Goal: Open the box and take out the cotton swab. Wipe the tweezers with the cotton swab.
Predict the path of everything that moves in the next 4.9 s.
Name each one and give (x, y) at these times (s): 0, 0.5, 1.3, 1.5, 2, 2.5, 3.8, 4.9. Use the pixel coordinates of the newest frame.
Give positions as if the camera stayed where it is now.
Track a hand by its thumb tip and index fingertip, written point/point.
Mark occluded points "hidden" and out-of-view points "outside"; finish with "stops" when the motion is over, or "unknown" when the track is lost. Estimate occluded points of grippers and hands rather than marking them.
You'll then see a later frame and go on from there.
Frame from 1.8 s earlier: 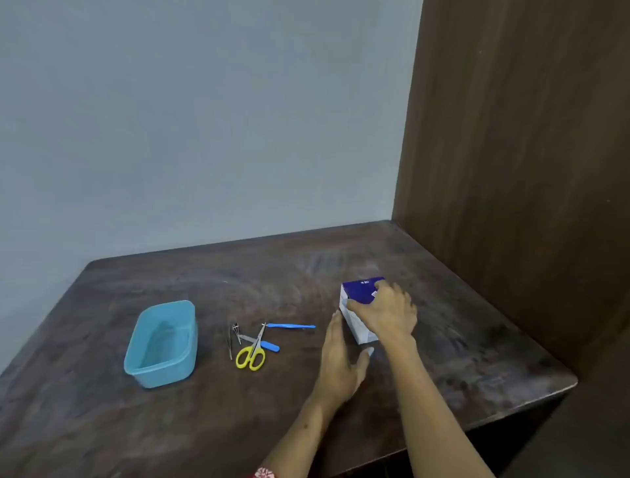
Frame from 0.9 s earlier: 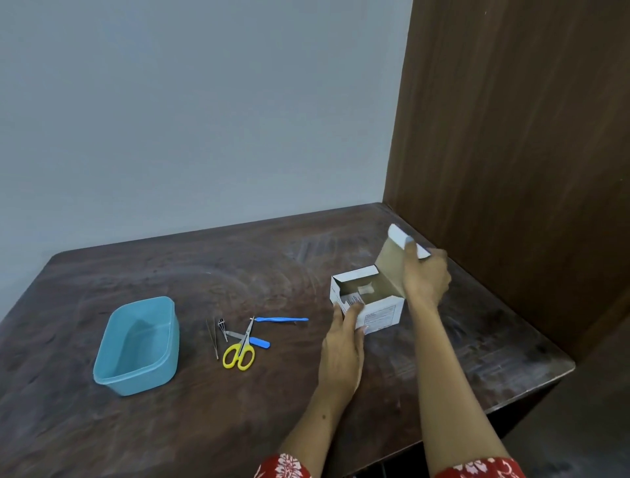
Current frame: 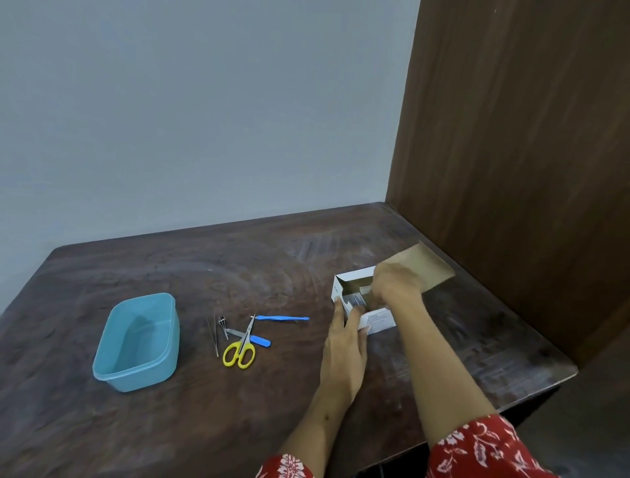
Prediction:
left hand: (364, 325)/(366, 310) (368, 326)/(362, 293) (368, 329)/(354, 291) (367, 329)/(354, 292) (366, 327)/(349, 295) (366, 328)/(352, 299) (258, 330)/(258, 314) (251, 326)/(242, 326)
right hand: (381, 296)/(381, 287) (378, 285)/(378, 277) (364, 289)/(369, 278) (362, 274)/(368, 276) (476, 264)/(466, 281) (376, 258)/(378, 261) (258, 323)/(256, 318) (259, 314)/(253, 317)

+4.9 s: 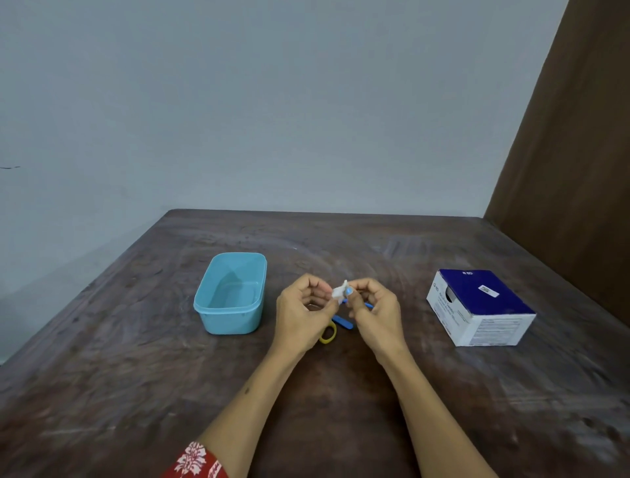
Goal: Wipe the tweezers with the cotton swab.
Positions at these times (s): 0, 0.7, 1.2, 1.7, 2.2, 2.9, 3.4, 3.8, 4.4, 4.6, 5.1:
small white cotton swab: (341, 292) (370, 286) (372, 287) (336, 274) (330, 275) (333, 278) (334, 280) (334, 281) (343, 276) (330, 283) (338, 279)
slim blue tweezers tool: (368, 306) (368, 306) (362, 293) (326, 277) (323, 283) (326, 280) (334, 280) (335, 283) (341, 285) (332, 280) (338, 283)
left hand: (338, 301)/(332, 296) (322, 296)/(324, 282) (320, 297)/(325, 286) (331, 301)/(331, 284) (328, 291)/(328, 281) (328, 294)/(330, 276) (322, 299)/(334, 281) (325, 300)/(338, 281) (328, 306)/(339, 293) (322, 300)/(334, 290) (326, 303)/(338, 292)
right hand: (347, 291)/(343, 291) (385, 291)/(370, 285) (368, 293)/(368, 292) (330, 282)/(330, 275) (329, 287)/(324, 277) (335, 286)/(349, 265) (337, 285)/(337, 273) (334, 281)/(334, 276) (344, 277)/(343, 274) (332, 283)/(333, 279) (339, 280)/(338, 276)

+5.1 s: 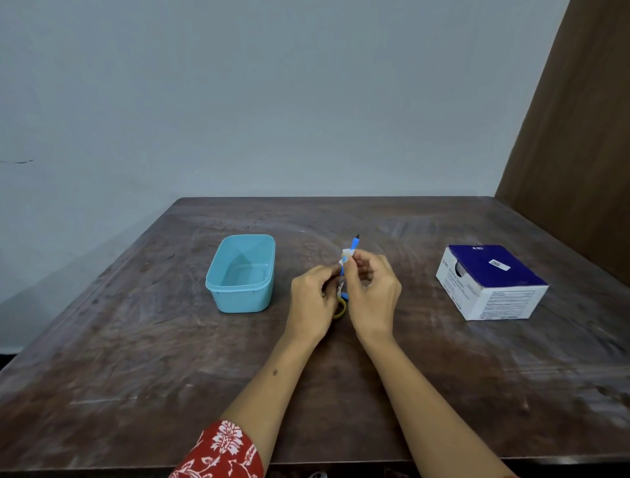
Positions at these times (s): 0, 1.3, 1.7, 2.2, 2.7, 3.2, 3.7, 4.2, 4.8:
small white cotton swab: (346, 256) (360, 253) (363, 254) (345, 260) (345, 261) (342, 265) hidden hidden hidden
slim blue tweezers tool: (346, 260) (348, 268) (348, 268) (348, 259) (351, 254) (348, 257) (329, 264) stops
left hand: (334, 280)/(346, 269) (331, 284)/(345, 265) (330, 287)/(342, 263) (332, 281)/(343, 267) (332, 280)/(344, 271) (334, 264)/(330, 250) (325, 255)/(325, 246) stops
right hand: (347, 257)/(346, 253) (360, 254)/(360, 250) (365, 255)/(365, 250) (346, 259)/(349, 257) (346, 259)/(346, 257) (343, 264)/(344, 260) (331, 276)/(331, 274) stops

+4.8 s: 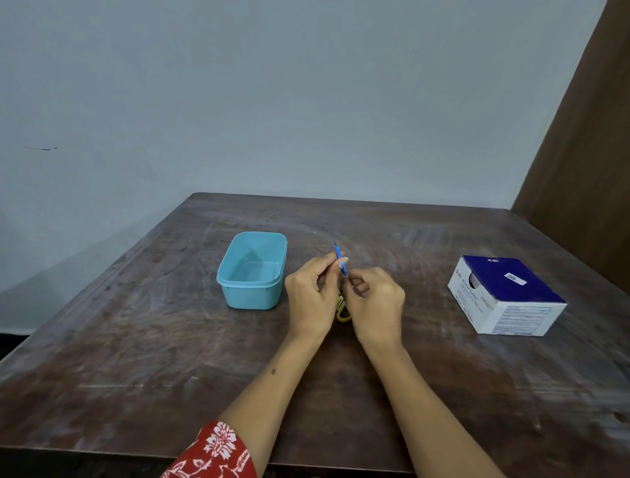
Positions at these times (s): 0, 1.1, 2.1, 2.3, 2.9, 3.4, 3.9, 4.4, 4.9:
small white cotton swab: hidden hidden (351, 264) (363, 259) (353, 262) (375, 259) (371, 259) (355, 264) (354, 267)
slim blue tweezers tool: (343, 265) (349, 265) (348, 261) (360, 267) (352, 266) (358, 270) (356, 268) stops
left hand: (341, 260)/(342, 250) (348, 267)/(350, 261) (342, 272)/(350, 254) (351, 279)/(360, 265) (337, 278)/(350, 264) (337, 283)/(348, 260) (338, 285)/(346, 263) (341, 284)/(349, 266) (340, 280)/(351, 268)
right hand: (343, 280)/(343, 279) (347, 279)/(347, 282) (353, 265)/(354, 248) (365, 263)/(370, 245) (356, 263)/(358, 259) (378, 258)/(379, 254) (373, 259)/(376, 253) (355, 266)/(358, 261) (353, 264)/(354, 264)

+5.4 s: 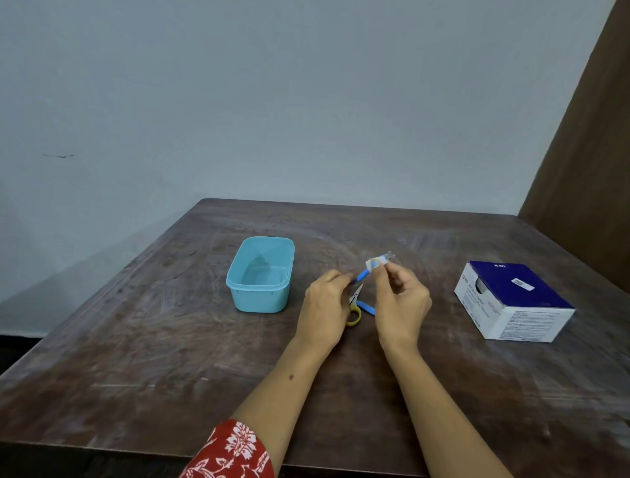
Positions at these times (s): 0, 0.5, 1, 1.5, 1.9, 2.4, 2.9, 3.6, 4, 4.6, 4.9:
small white cotton swab: (377, 262) (363, 271) (393, 260) (386, 260) (397, 258) (377, 259) (387, 259) (411, 258) (371, 267) (379, 265) (361, 270)
slim blue tweezers tool: (363, 275) (365, 271) (371, 274) (364, 270) (354, 266) (364, 273) (368, 275) (373, 276) (359, 263) (377, 272) (362, 262)
left hand: (345, 287)/(358, 272) (346, 286)/(358, 271) (347, 288)/(357, 271) (341, 286)/(351, 271) (338, 280)/(345, 268) (344, 287)/(355, 274) (346, 290)/(359, 276) (346, 293)/(356, 270) (351, 286)/(356, 276) (369, 299)/(372, 286) (357, 288)/(361, 274)
right hand: (376, 263)/(375, 263) (363, 268)/(367, 267) (393, 258)/(396, 256) (384, 262)/(384, 257) (396, 265)/(396, 256) (379, 265)/(395, 254) (380, 259)/(379, 257) (407, 259)/(405, 256) (374, 266)/(374, 262) (381, 266)/(382, 261) (366, 271)/(362, 262)

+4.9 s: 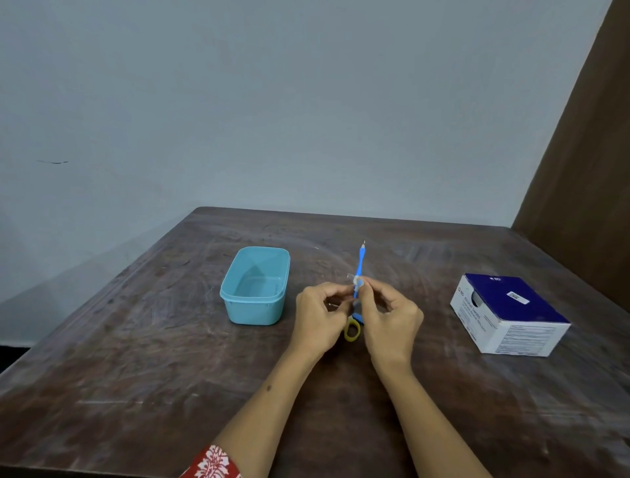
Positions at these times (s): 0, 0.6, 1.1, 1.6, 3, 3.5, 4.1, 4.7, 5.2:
small white cotton swab: (357, 282) (368, 280) (369, 275) (374, 273) hidden hidden hidden hidden hidden
slim blue tweezers tool: (358, 274) (369, 280) (369, 281) (371, 281) (348, 283) (345, 282) (346, 282) (343, 280) (344, 291)
left hand: (353, 300)/(357, 286) (360, 304)/(363, 290) (357, 304)/(364, 292) (355, 303)/(363, 285) (347, 280)/(347, 271) (343, 277)/(344, 266) (342, 278)/(345, 266) (341, 278)/(343, 265) (344, 296)/(347, 284)
right hand: (362, 283)/(358, 274) (368, 278)/(378, 274) (371, 273)/(371, 272) (373, 274)/(376, 275) (349, 300)/(352, 295) (345, 298)/(347, 291) (345, 298)/(347, 294) (345, 297)/(347, 292) (345, 302)/(344, 301)

